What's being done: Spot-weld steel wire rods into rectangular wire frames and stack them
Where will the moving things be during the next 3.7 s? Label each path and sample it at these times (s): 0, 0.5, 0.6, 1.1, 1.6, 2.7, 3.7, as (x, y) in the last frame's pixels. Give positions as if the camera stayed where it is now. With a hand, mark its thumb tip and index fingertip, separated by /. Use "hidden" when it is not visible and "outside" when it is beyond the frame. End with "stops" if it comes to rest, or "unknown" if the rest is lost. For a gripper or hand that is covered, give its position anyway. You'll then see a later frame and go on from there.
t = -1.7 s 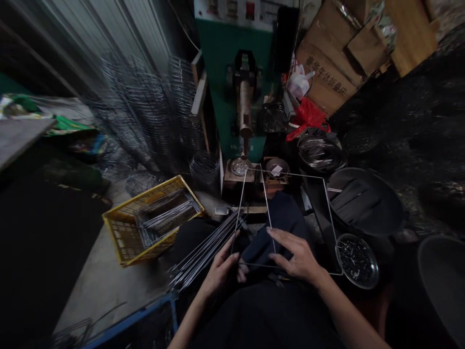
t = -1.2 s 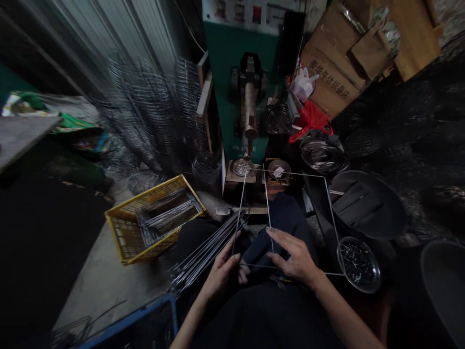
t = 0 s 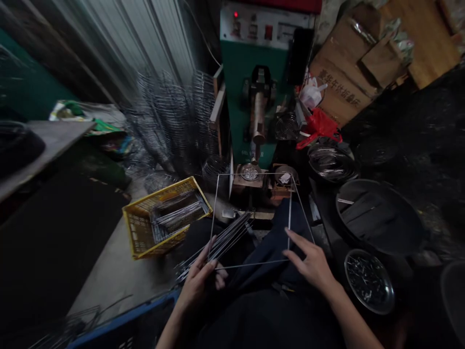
rectangular steel wire frame: (258, 219) (255, 213) (256, 211) (259, 209) (258, 206) (245, 145) (243, 146)
straight steel wire rod: (290, 217) (258, 210) (259, 209) (262, 206) (263, 203) (246, 140) (244, 142)
left hand: (218, 259)/(212, 240) (213, 257)/(205, 239) (214, 256)/(207, 237) (217, 253)/(212, 234) (219, 251)/(212, 233) (222, 170)/(215, 161) (219, 174)/(211, 165)
right hand: (287, 251)/(285, 231) (268, 259)/(258, 238) (270, 258)/(258, 237) (273, 254)/(261, 234) (273, 252)/(263, 232) (262, 167)/(262, 154) (283, 154)/(282, 161)

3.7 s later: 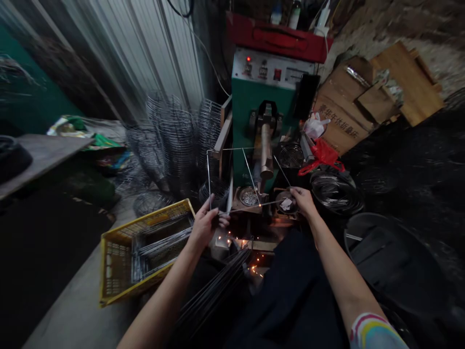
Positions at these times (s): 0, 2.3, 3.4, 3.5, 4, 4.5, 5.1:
rectangular steel wire frame: (248, 178) (272, 223) (255, 212) (254, 211) (255, 206) stops
left hand: (222, 213)/(213, 199) (253, 230)/(251, 232) (236, 226)/(237, 231) (237, 225)/(237, 230) (238, 220)/(239, 224) (237, 218)/(239, 222) (238, 216)/(240, 222)

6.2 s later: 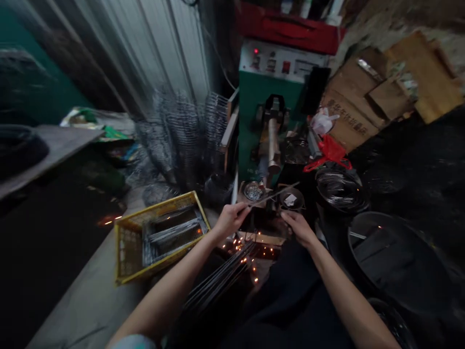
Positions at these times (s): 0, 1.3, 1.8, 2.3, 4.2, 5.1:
rectangular steel wire frame: hidden hidden hidden (255, 217) (275, 266) (272, 266)
left hand: (250, 211)/(248, 217) (185, 315)/(185, 309) unknown
right hand: (282, 214)/(282, 220) (363, 261)/(363, 265) (357, 254)/(366, 259) (369, 254)/(377, 253) (314, 290)/(323, 267) (313, 289)/(320, 267)

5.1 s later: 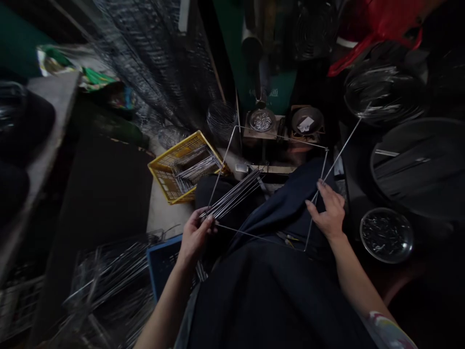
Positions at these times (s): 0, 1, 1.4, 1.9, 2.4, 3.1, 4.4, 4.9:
rectangular steel wire frame: (266, 184) (269, 171) (267, 173) (267, 170) (265, 170) (265, 167) (216, 161) (217, 162)
straight steel wire rod: (341, 151) (315, 183) (316, 185) (312, 182) (372, 150) (370, 150) (418, 132) (332, 94)
left hand: (215, 216)/(211, 208) (265, 214)/(253, 198) (238, 199)/(230, 183) (277, 218)/(262, 198) (257, 224)/(246, 202) (252, 219)/(238, 194) (185, 232)/(182, 208) (194, 220)/(190, 199)
right hand: (308, 201)/(318, 184) (303, 198)/(309, 185) (305, 202)/(311, 188) (300, 197)/(308, 185) (337, 178)/(347, 165) (330, 194)/(339, 177) (344, 207)/(368, 186) (310, 208)/(303, 194)

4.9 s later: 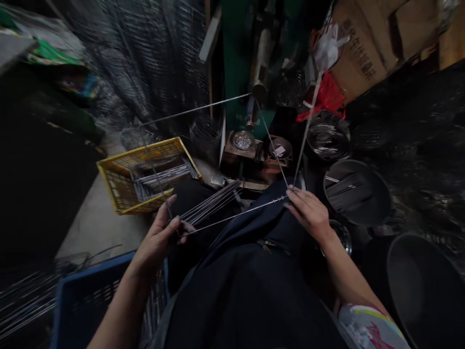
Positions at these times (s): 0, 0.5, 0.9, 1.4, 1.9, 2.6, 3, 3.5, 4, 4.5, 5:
rectangular steel wire frame: (218, 163) (213, 173) (205, 181) (222, 179) (248, 183) (253, 185) (255, 178) (252, 174) (252, 172) (251, 147) (239, 98)
straight steel wire rod: (306, 131) (258, 139) (268, 139) (220, 167) (202, 182) (253, 174) (257, 167) (254, 165) (255, 164) (256, 145) (241, 87)
left hand: (182, 216)/(175, 198) (183, 224)/(174, 203) (174, 237)/(165, 214) (193, 225)/(185, 203) (208, 220)/(205, 199) (208, 214)/(207, 197) (212, 202)/(211, 187) (208, 200)/(207, 185) (209, 198)/(208, 183) (213, 172)/(210, 158) (210, 114)/(204, 104)
right hand: (289, 206)/(286, 192) (271, 207)/(262, 196) (273, 205)/(265, 194) (254, 217)/(241, 211) (233, 234)/(223, 224) (260, 230)/(254, 216) (263, 218)/(257, 206) (262, 214)/(255, 203) (262, 213)/(256, 200) (259, 188)/(257, 173) (257, 126)/(257, 118)

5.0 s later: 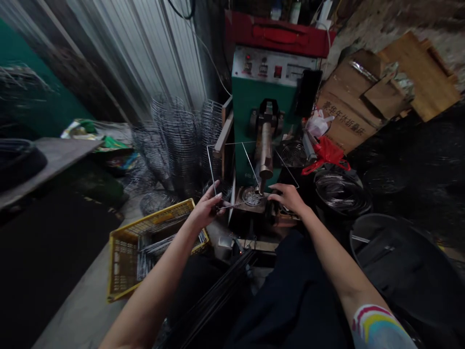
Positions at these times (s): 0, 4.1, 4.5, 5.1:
rectangular steel wire frame: (250, 174) hidden (271, 228) (259, 213)
right hand: (268, 197)/(267, 189) (347, 319)/(346, 317) (344, 310)/(339, 309) (271, 212)/(273, 221)

